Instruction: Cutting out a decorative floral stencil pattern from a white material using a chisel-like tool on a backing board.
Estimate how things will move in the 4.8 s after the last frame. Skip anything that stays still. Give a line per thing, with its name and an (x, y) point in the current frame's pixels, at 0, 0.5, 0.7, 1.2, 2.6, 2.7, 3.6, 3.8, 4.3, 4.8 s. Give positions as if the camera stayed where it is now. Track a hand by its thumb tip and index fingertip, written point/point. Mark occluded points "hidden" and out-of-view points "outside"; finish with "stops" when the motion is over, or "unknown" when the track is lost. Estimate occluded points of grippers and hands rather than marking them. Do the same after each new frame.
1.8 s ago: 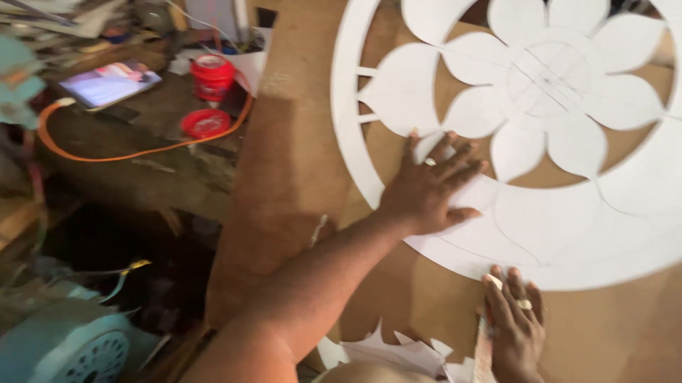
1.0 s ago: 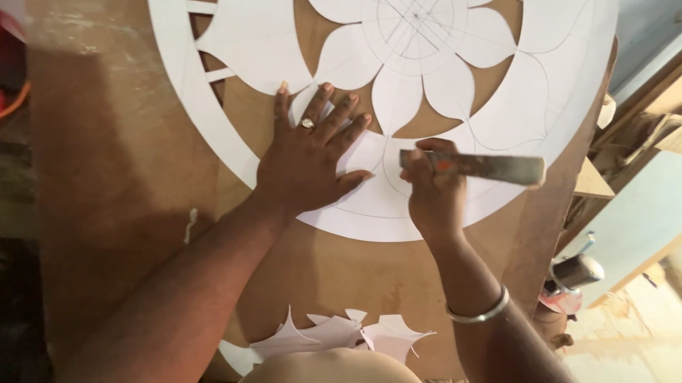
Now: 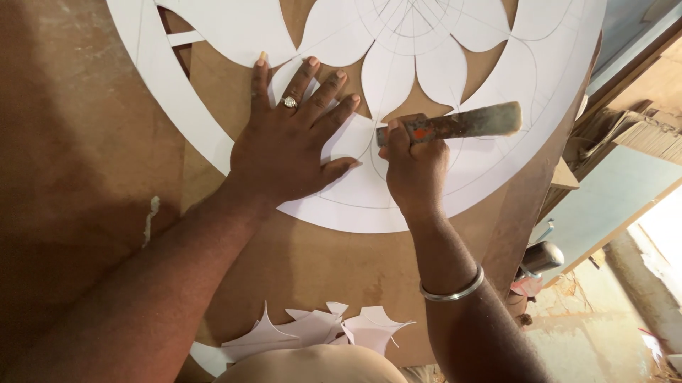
flat metal chisel blade: (450, 126) (446, 125) (446, 122) (448, 108) (438, 117) (438, 117) (436, 120) (434, 121) (432, 125) (431, 130)
right hand: (395, 124)/(388, 135) (393, 123)/(385, 135) (394, 122)/(386, 134) (394, 117)/(387, 130) (388, 129)/(381, 136) (389, 130)/(382, 136) (381, 135)/(379, 147) (381, 137)/(378, 147) (381, 144)/(380, 154) (380, 152)/(384, 163)

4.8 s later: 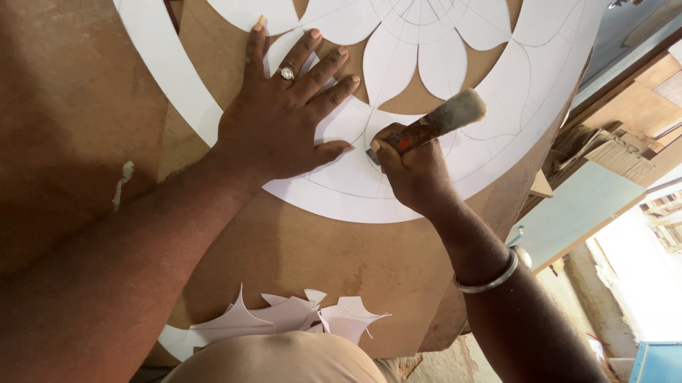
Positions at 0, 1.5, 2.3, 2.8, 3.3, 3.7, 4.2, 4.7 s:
flat metal chisel blade: (428, 127) (419, 145) (414, 150) (449, 192) (444, 183) (444, 175) (435, 186) (471, 199)
left hand: (349, 147)/(351, 77) (347, 147)/(349, 78) (348, 146)/(347, 78) (342, 149)/(343, 81) (342, 150)/(341, 80) (338, 147)/(337, 82) (337, 145)/(334, 78) (337, 146)/(333, 73)
right hand: (376, 144)/(378, 156) (383, 168)/(383, 170) (386, 174)/(385, 171) (398, 180)/(392, 183) (393, 175)/(388, 178) (391, 175)/(387, 182) (384, 186)/(381, 195) (421, 182)/(418, 172)

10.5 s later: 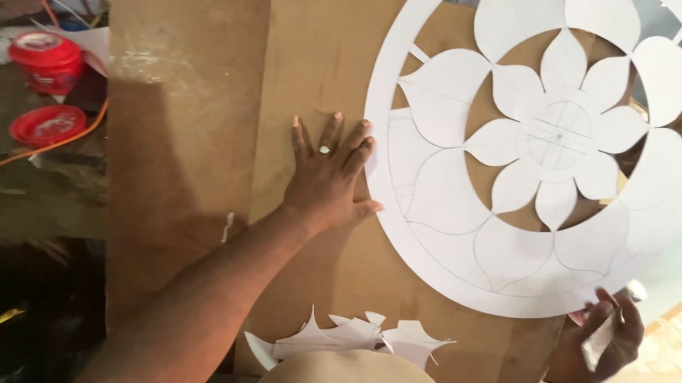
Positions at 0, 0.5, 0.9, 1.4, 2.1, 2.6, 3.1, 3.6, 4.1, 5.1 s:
flat metal chisel blade: (607, 328) (511, 237) (498, 152) (491, 146) (488, 137) (481, 137) (476, 139) (472, 145) (468, 153) (460, 177)
left hand: (376, 211)/(368, 139) (390, 235)/(391, 166) (387, 238)/(392, 167) (384, 239)/(396, 159) (384, 238)/(394, 160) (383, 238)/(392, 159) stops
right hand: (606, 304)/(623, 298) (454, 216)/(453, 202) (444, 153)/(438, 161) (439, 148)/(432, 155) (436, 144)/(427, 159) (428, 145)/(423, 162) (426, 150)/(421, 173) (423, 154)/(418, 174) (421, 164)/(417, 182) (415, 188)/(413, 193)

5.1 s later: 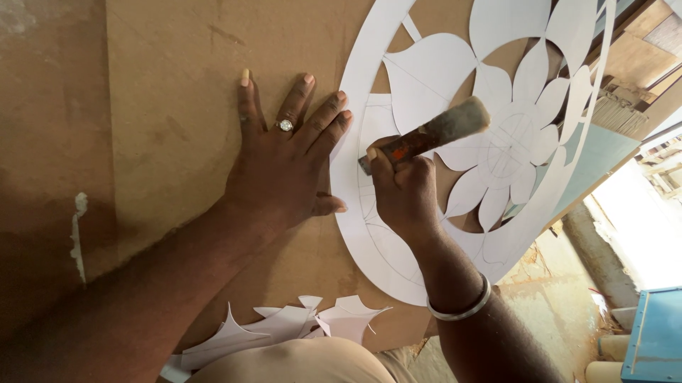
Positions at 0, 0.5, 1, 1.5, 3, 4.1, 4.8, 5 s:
flat metal chisel blade: (425, 138) (422, 150) (417, 160) (413, 165) (440, 199) (443, 188) (439, 165) (438, 164)
round white floral stencil: (510, 144) (510, 144) (510, 144) (510, 144) (526, 138) (468, 168) stops
left hand: (340, 211)/(343, 114) (339, 211)/(342, 113) (338, 210)/(341, 113) (338, 211)/(340, 115) (360, 130)/(347, 134) (337, 192)/(338, 149) (335, 189)/(334, 147) (336, 184)/(338, 143)
right hand: (375, 153)/(370, 158) (374, 164)/(368, 167) (369, 175)/(369, 180) (367, 179)/(368, 189) (400, 182)/(393, 177) (394, 171)/(387, 171) (391, 165)/(378, 175) (388, 161)/(378, 169)

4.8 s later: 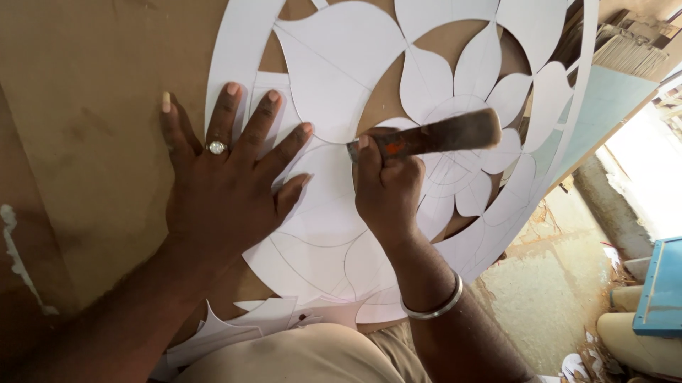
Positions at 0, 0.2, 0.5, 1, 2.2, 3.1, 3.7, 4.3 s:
flat metal chisel blade: (424, 138) (423, 137) (422, 160) (419, 162) (413, 165) (417, 173) (417, 172) (503, 190)
small white cut-out scrap: hidden hidden hidden hidden (281, 94) (292, 109) (167, 277) (269, 310)
left hand: (308, 176)/(303, 128) (309, 170)/(307, 124) (305, 171)/(296, 117) (301, 171)/(276, 116) (333, 148)/(332, 128) (307, 133)/(307, 121) (272, 298)/(268, 272) (263, 266)/(261, 217)
right hand: (371, 142)/(358, 155) (367, 138)/(358, 148) (366, 149)/(361, 149) (370, 148)/(360, 155) (366, 149)/(363, 143) (366, 159)/(363, 152) (369, 156)/(364, 148) (462, 174)/(455, 167)

